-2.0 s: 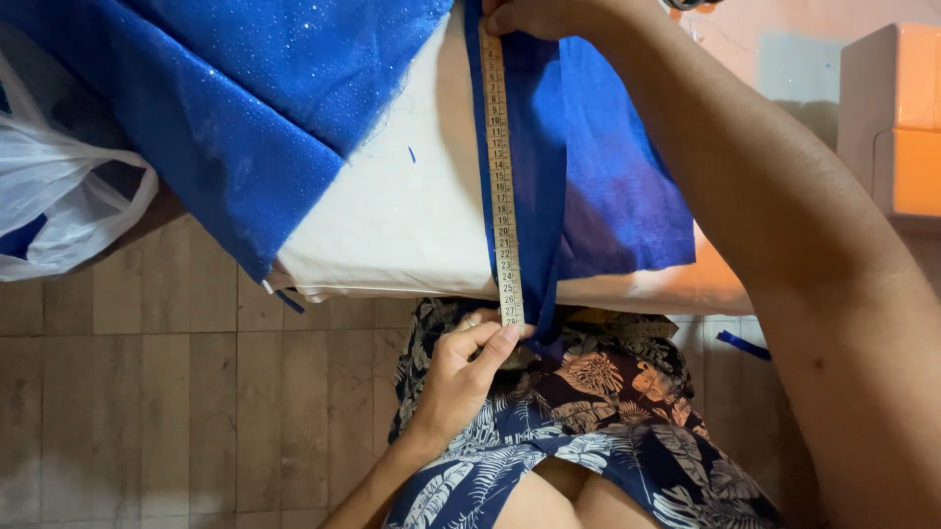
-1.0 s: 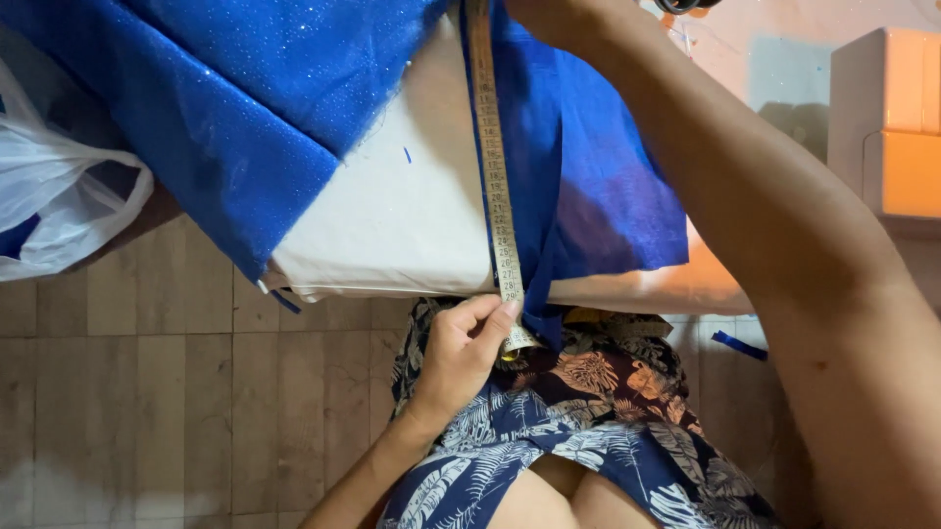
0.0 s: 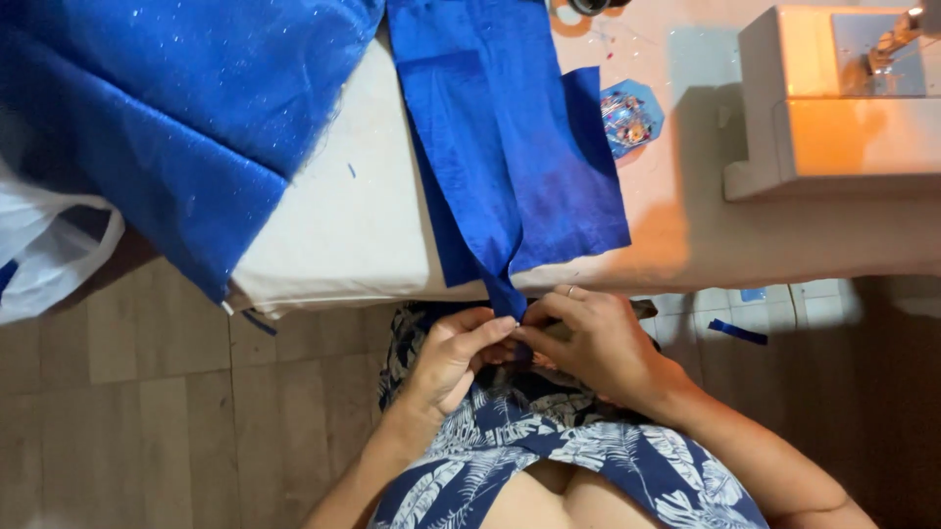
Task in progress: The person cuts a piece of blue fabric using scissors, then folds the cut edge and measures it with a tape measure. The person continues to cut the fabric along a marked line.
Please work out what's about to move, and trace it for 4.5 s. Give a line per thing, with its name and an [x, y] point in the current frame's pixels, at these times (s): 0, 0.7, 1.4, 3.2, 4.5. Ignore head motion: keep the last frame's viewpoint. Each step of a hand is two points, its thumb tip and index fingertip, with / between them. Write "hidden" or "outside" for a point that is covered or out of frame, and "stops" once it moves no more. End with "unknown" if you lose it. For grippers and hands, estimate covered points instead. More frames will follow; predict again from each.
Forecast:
plain blue fabric piece: [507, 154] [500, 137] [517, 144] [509, 173] [506, 154]
left hand: [512, 326]/[513, 320] [482, 303]/[493, 307] [469, 294]/[470, 290] [466, 288]/[477, 273] [483, 280]/[490, 277]
right hand: [521, 328]/[531, 326] [675, 211]/[695, 229] [632, 218]/[647, 234] [453, 99]/[455, 98] [525, 266]/[519, 270]

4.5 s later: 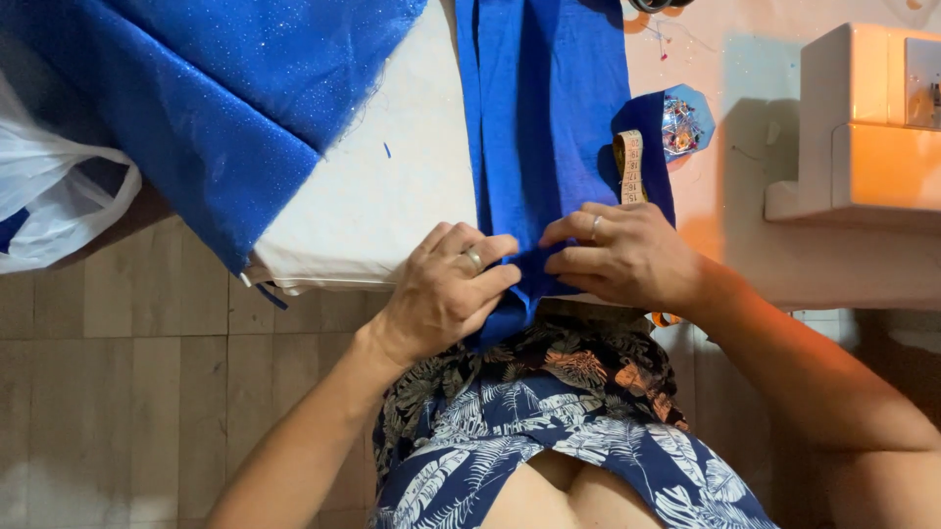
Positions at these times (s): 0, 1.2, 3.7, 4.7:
yellow tape measure: [632, 169] [632, 169] [511, 188] [510, 200]
plain blue fabric piece: [547, 147] [548, 142] [566, 166] [567, 172]
left hand: [508, 275]/[516, 273] [498, 311]/[496, 302] [512, 319]/[515, 306] [508, 315]/[511, 317]
right hand: [553, 265]/[547, 269] [555, 295]/[573, 279] outside outside

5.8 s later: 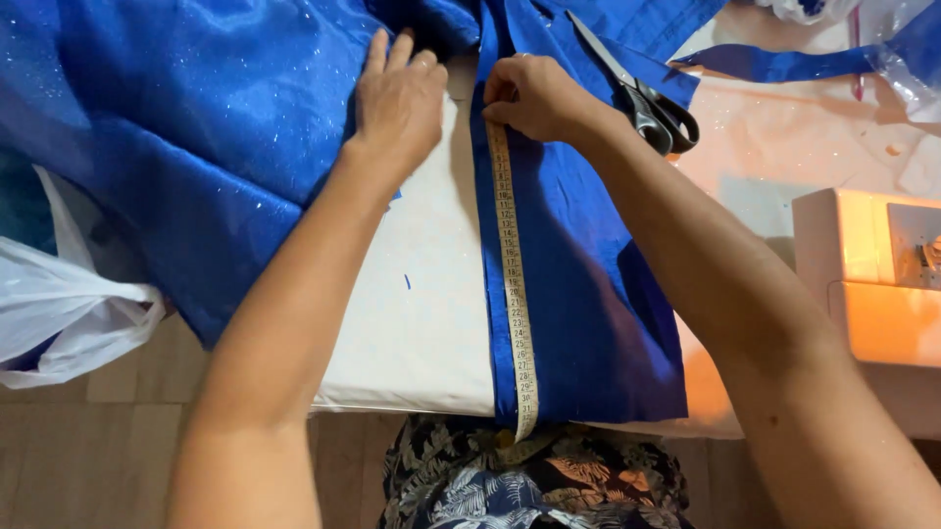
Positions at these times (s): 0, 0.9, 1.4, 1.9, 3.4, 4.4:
yellow tape measure: [513, 287] [519, 293] [517, 318] [512, 382] [512, 382] [516, 289]
sparkly blue satin dress: [235, 132] [272, 171] stops
left hand: [438, 92]/[444, 68] [513, 386]/[515, 365] [507, 387]/[513, 368] [504, 381]/[505, 369] [513, 387]/[509, 361] [521, 393]/[513, 340]

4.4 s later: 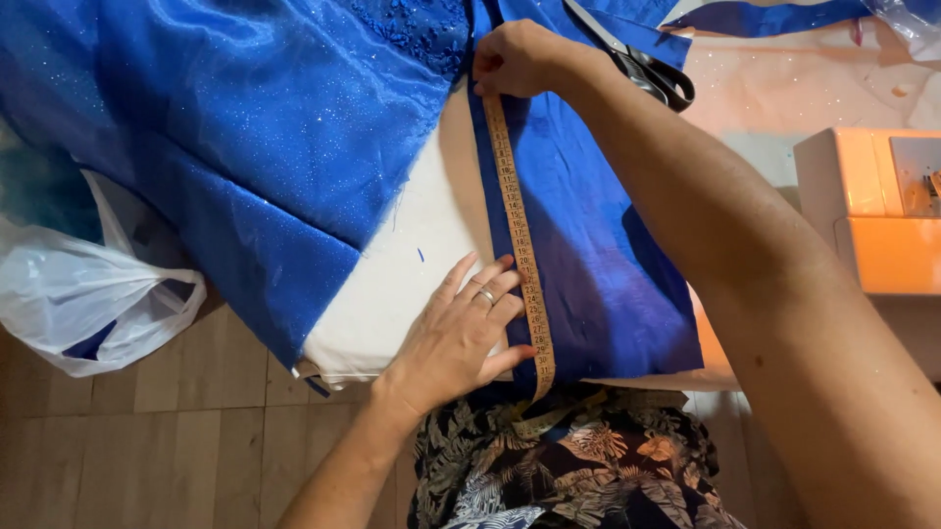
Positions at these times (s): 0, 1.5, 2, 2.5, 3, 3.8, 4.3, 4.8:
yellow tape measure: [523, 257] [530, 286] [564, 304] [599, 426] [608, 428] stops
black-handled scissors: [632, 62] [632, 62] [632, 62] [632, 62] [632, 62] [741, 408] [659, 499] [646, 494]
left hand: [535, 354]/[523, 302] [536, 354]/[527, 289] [530, 352]/[517, 300] [533, 351]/[545, 303] [538, 359]/[556, 311] [539, 358]/[563, 310] [542, 356]/[580, 329] [544, 358]/[581, 332]
right hand: [481, 88]/[485, 81] [486, 222]/[518, 201] [556, 235]/[533, 233] [707, 458]/[677, 459] [682, 166]/[684, 171] [741, 462]/[731, 441] outside/[666, 508] outside

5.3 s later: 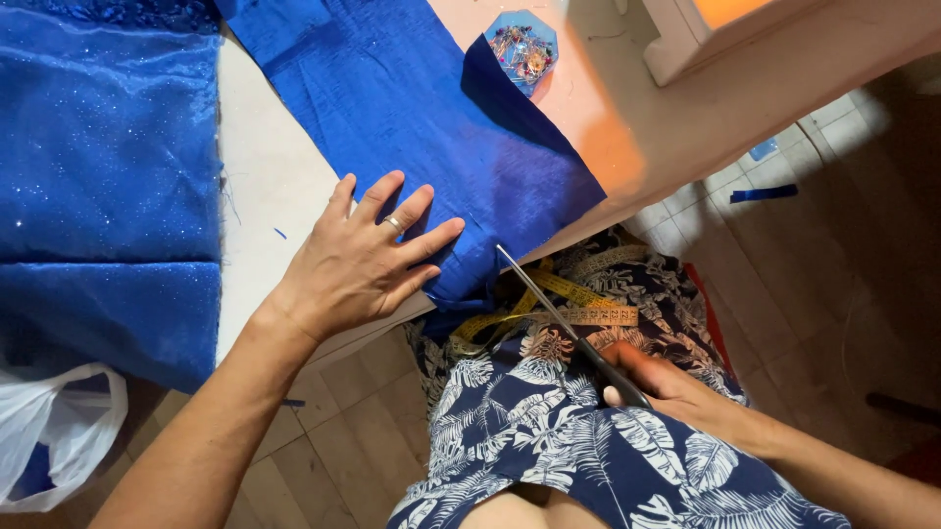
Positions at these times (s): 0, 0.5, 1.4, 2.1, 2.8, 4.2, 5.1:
black-handled scissors: [581, 342] [577, 341] [571, 337] [566, 328] [554, 308] [542, 295] [510, 264]
left hand: [438, 271]/[460, 225] [438, 273]/[460, 227] [438, 273]/[460, 225] [438, 273]/[460, 227] [439, 273]/[456, 220] [444, 270]/[452, 213] [445, 272]/[426, 190]
right hand: [607, 394]/[593, 388] [608, 402]/[593, 387] [590, 384]/[577, 381] [584, 371]/[584, 379] [569, 354]/[559, 350] [557, 341]/[567, 357] [519, 301]/[536, 320]

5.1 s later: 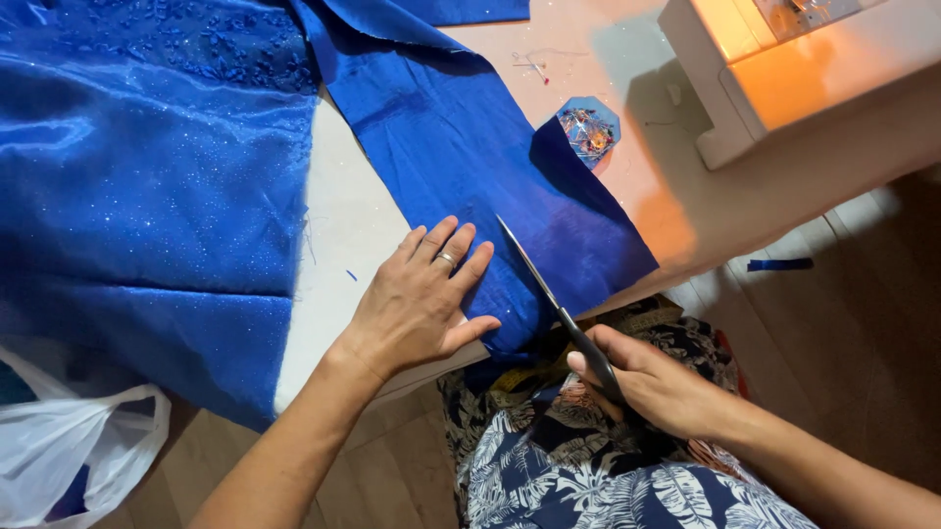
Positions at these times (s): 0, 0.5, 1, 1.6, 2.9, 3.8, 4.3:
black-handled scissors: [570, 323] [561, 307] [559, 303] [561, 305] [541, 281] [523, 253] [510, 237]
left hand: [501, 324]/[491, 248] [501, 324]/[475, 236] [473, 260]/[457, 217] [469, 273]/[452, 169] [473, 267]/[430, 143] [475, 268]/[428, 144] [473, 269]/[421, 142]
right hand: [572, 359]/[586, 378] [565, 345]/[588, 365] [569, 344]/[591, 365] [568, 345]/[592, 366] [549, 320]/[572, 345] [526, 290]/[554, 313] [510, 269]/[541, 295]

